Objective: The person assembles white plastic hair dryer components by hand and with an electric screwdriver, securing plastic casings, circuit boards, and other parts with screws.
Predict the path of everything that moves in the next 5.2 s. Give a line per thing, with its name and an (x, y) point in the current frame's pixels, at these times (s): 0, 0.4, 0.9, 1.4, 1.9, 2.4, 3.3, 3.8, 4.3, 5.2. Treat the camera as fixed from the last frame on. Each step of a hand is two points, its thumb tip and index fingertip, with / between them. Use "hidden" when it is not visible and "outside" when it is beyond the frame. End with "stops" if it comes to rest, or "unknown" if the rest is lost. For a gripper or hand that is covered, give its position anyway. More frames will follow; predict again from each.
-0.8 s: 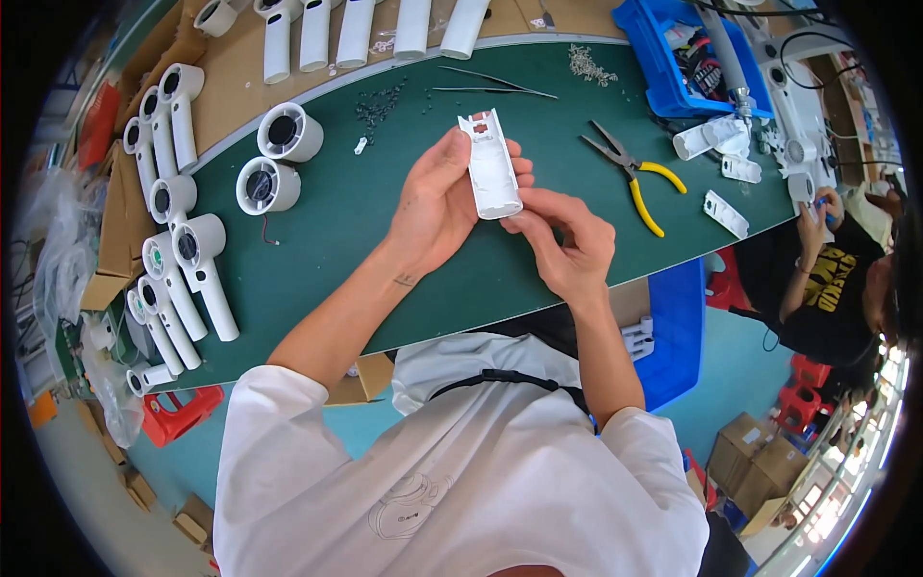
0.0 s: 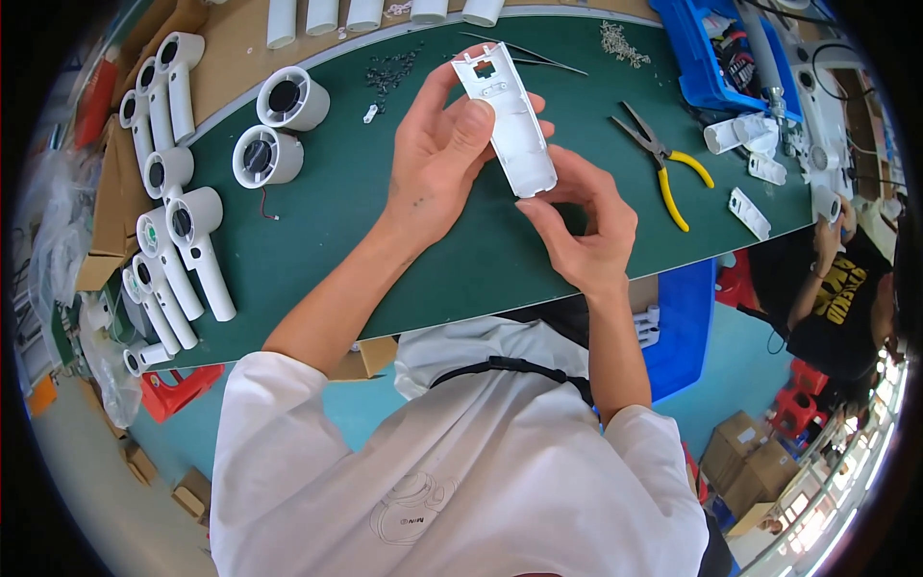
white plastic handle casing half with cutout: (506, 120) (519, 122) (524, 122) (522, 126) (518, 129) (506, 128) (513, 158) (514, 149) (505, 142) (505, 142)
small white plastic button piece: (371, 113) (371, 113) (371, 113) (371, 113) (371, 113) (371, 113) (407, 65) (402, 70) (403, 64) hidden
left hand: (481, 98)/(497, 60) (498, 103)/(511, 64) (505, 106)/(525, 97) (516, 125)/(522, 81) (520, 131)/(522, 83) (494, 122)/(497, 81) (416, 70)/(416, 56) (406, 76)/(410, 60) (414, 71)/(412, 51) (539, 49)/(594, 34)
right hand: (525, 205)/(551, 151) (520, 199)/(555, 143) (527, 188)/(554, 138) (538, 126)/(547, 87) (526, 120)/(534, 99) (517, 113)/(517, 99) (527, 123)/(531, 106) (530, 121)/(541, 97) (536, 113)/(554, 87) (513, 165)/(527, 75)

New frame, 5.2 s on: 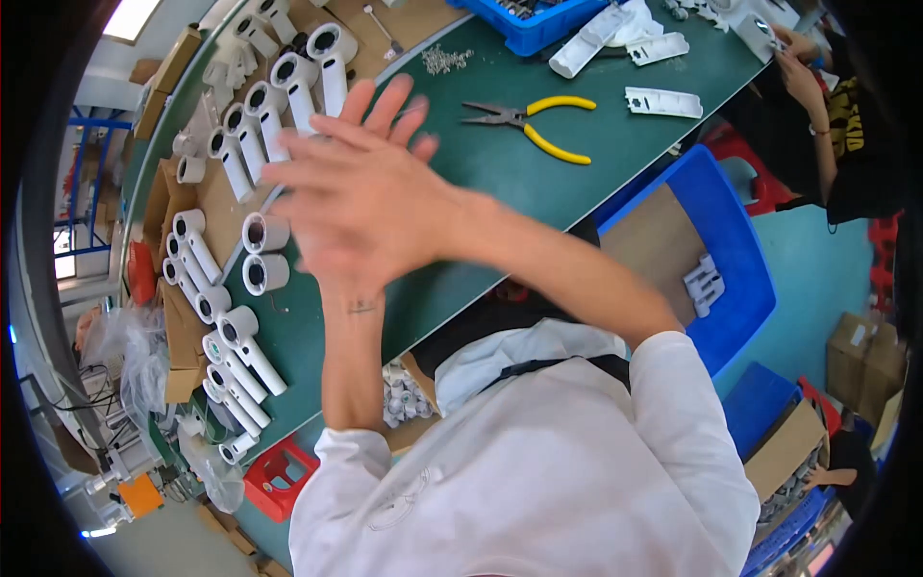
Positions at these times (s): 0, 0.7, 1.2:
left hand: (324, 139)/(385, 88) (321, 138)/(315, 112) (351, 149)/(344, 130)
right hand: (336, 203)/(307, 163) (395, 140)/(375, 115) (697, 126)/(672, 88)

